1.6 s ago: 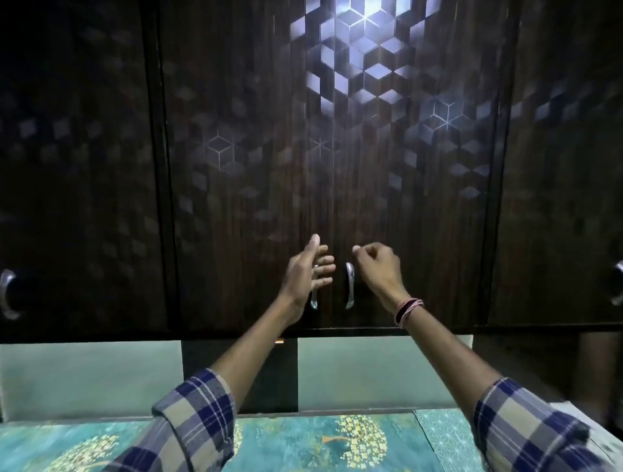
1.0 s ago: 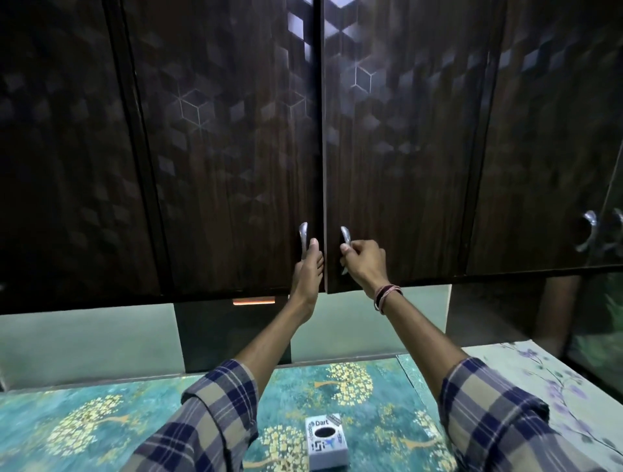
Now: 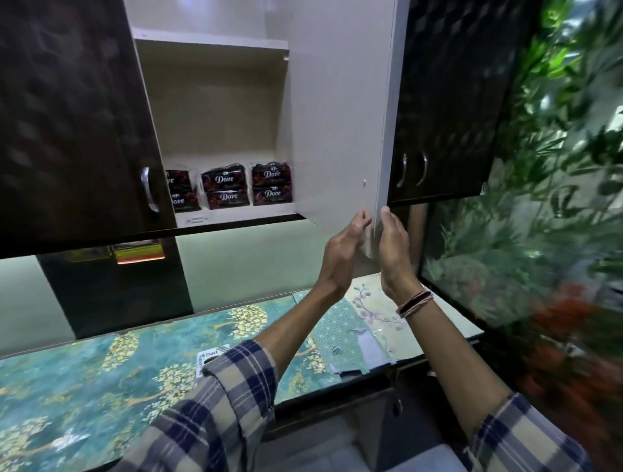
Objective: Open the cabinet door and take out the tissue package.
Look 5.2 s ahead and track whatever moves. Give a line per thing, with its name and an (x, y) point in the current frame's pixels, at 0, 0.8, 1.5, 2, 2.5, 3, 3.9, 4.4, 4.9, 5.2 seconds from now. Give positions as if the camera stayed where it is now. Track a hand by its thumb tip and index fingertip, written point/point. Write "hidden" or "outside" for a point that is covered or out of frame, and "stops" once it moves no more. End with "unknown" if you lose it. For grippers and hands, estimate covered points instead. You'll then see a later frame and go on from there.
dark wooden cabinet door: (343, 107) (309, 156) stops
dark wooden cabinet door: (73, 117) (73, 117) (53, 139) outside outside outside stops
black and clear Dove tissue wrapper: (177, 180) (177, 180) (177, 180) (177, 180) (177, 180) (177, 180) (177, 180) (166, 186) (162, 179) (156, 173)
left hand: (363, 219)/(368, 213) (112, 181)/(129, 184) (94, 205)/(126, 208) outside outside outside/(2, 189) (87, 160)/(113, 168) (88, 159)/(111, 167) (90, 160)/(109, 167) (81, 176)/(106, 183)
right hand: (381, 208)/(367, 213) (163, 185)/(165, 194) (132, 196)/(133, 213) outside outside (106, 172)/(88, 190) (167, 153)/(173, 157) (154, 177)/(169, 175) (155, 177)/(162, 172) (146, 174)/(159, 171)

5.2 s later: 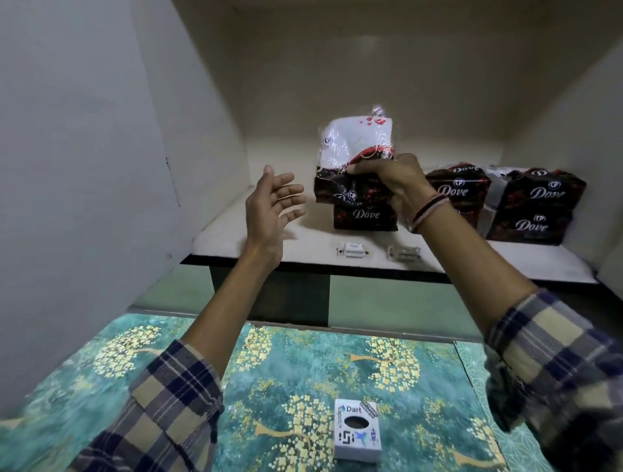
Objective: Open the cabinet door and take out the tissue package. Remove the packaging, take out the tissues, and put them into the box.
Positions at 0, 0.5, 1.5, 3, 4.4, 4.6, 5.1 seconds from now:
black and clear Dove tissue wrapper: (354, 170) (345, 327) (314, 391) (285, 407) (276, 390) stops
stack of white tissues: (356, 144) (356, 327) (312, 345) (323, 349) (295, 361) stops
white Dart tissue box: (356, 428) (356, 428) (356, 428) (356, 428) (353, 420) (356, 409) (336, 402)
left hand: (270, 171)/(294, 181) (272, 313)/(292, 314) (311, 401)/(310, 397) (276, 410)/(276, 417) (299, 418)/(298, 417) (300, 409)/(300, 408) (322, 395)/(327, 401)
right hand: (348, 174)/(359, 168) (346, 345)/(354, 322) (329, 393)/(326, 403) (353, 395)/(352, 393) (327, 429)/(366, 402) (339, 405)/(370, 402) (341, 401)/(336, 390)

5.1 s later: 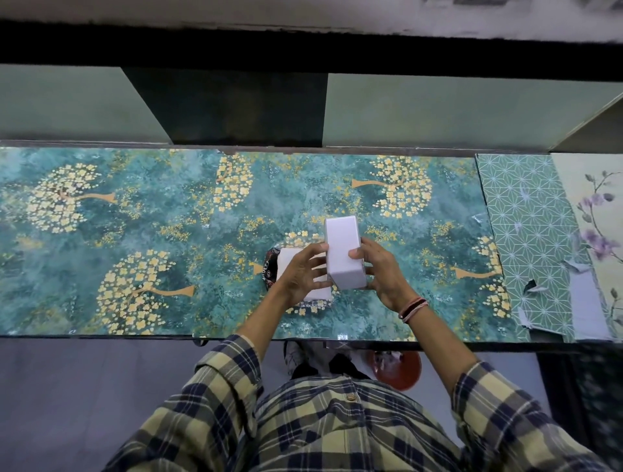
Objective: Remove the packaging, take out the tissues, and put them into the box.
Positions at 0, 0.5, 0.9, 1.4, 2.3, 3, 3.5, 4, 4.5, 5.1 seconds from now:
stack of white tissues: (300, 272) (300, 272) (300, 272) (300, 272) (300, 272) (300, 272) (288, 269) (282, 268) (281, 264) (266, 253)
white Dart tissue box: (347, 252) (371, 250) (367, 267) (365, 274) stops
square grey-white box lid: (329, 255) (324, 249) (324, 255) (326, 262) (360, 226) stops
left hand: (330, 250)/(335, 250) (314, 241)/(330, 241) (317, 245)/(329, 248) (319, 255)/(332, 259) (298, 256)/(304, 258) (277, 279)/(273, 282) (281, 280)/(273, 284) (291, 274)/(278, 278) (303, 271)/(290, 271) (288, 256)/(290, 263)
right hand: (353, 254)/(347, 241) (387, 248)/(365, 246) (388, 277)/(378, 274) (385, 292)/(378, 285) (375, 224)/(379, 234) (324, 269)/(318, 266) (317, 263)/(324, 258) (317, 270)/(320, 265) (315, 277)/(316, 267) (320, 239)/(316, 264)

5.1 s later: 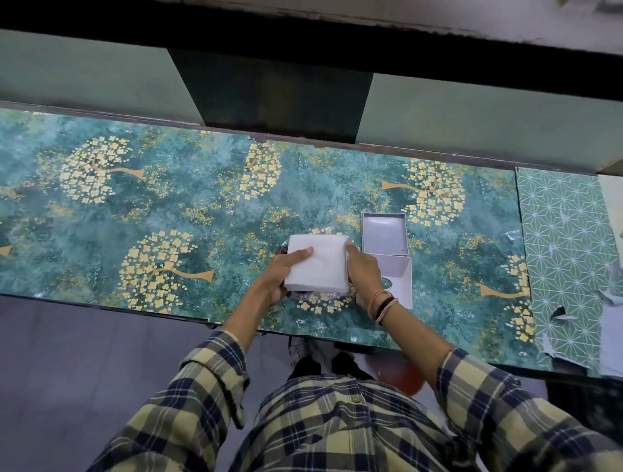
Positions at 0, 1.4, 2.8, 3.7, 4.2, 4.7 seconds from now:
stack of white tissues: (317, 263) (402, 282) (398, 282) (401, 282) (393, 282) (391, 281)
left hand: (313, 254)/(312, 261) (378, 273)/(375, 275) (375, 269)/(363, 277) (383, 287)/(383, 274) (378, 285)/(379, 275) (377, 296)/(373, 275)
right hand: (347, 240)/(340, 265) (409, 263)/(408, 272) (403, 265)/(419, 268) (406, 285)/(402, 273) (400, 288)/(397, 273) (399, 295)/(397, 269)

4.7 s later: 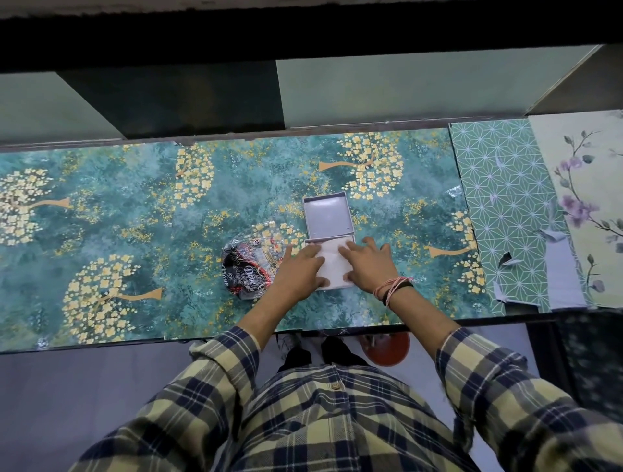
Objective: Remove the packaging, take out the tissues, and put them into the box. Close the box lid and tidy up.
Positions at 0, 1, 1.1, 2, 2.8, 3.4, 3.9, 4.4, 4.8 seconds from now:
square grey-white box lid: (328, 216) (328, 216) (328, 216) (333, 188) (328, 252) (341, 257) (340, 260) (334, 261) (333, 261)
left hand: (326, 280)/(321, 259) (323, 277)/(321, 258) (319, 268)/(318, 259) (291, 215)/(307, 235) (309, 248)/(309, 260) (319, 261)/(313, 259) (313, 255)/(316, 261) (310, 259)/(312, 263) (307, 259)/(306, 264)
right hand: (347, 274)/(343, 249) (344, 263)/(345, 247) (347, 236)/(351, 238) (357, 204)/(357, 199) (356, 250)/(352, 250) (364, 251)/(363, 245) (354, 239)/(358, 233) (354, 259)/(355, 256) (350, 260)/(356, 255)

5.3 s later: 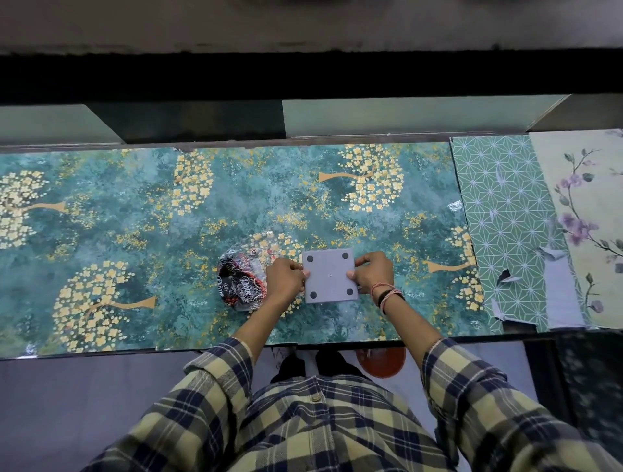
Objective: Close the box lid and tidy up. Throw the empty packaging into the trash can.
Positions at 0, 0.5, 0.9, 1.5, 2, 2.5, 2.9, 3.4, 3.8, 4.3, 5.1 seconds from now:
black and clear Dove tissue wrapper: (243, 278) (243, 278) (243, 278) (243, 278) (243, 278) (243, 278) (243, 278) (243, 278) (251, 280) (250, 295) (319, 333)
white Dart tissue box: (330, 277) (330, 280) (339, 268) (333, 291) (332, 274) (333, 271) (328, 271) stops
left hand: (304, 272)/(305, 277) (308, 276)/(308, 282) (305, 267)/(310, 257) (314, 268)/(322, 271) (305, 268)/(312, 271) (309, 275)/(321, 279) (303, 274)/(317, 280) (302, 275)/(308, 285) (237, 276)/(222, 265) (246, 285)/(257, 276) (309, 312)/(317, 308)
right hand: (350, 277)/(354, 271) (349, 276)/(351, 265) (371, 241)/(360, 258) (351, 252)/(349, 253) (348, 274)/(344, 259) (347, 269)/(343, 268) (342, 269)/(339, 267) (340, 266)/(341, 271) (336, 258)/(329, 265) (279, 266)/(271, 276) (338, 327)/(342, 310)

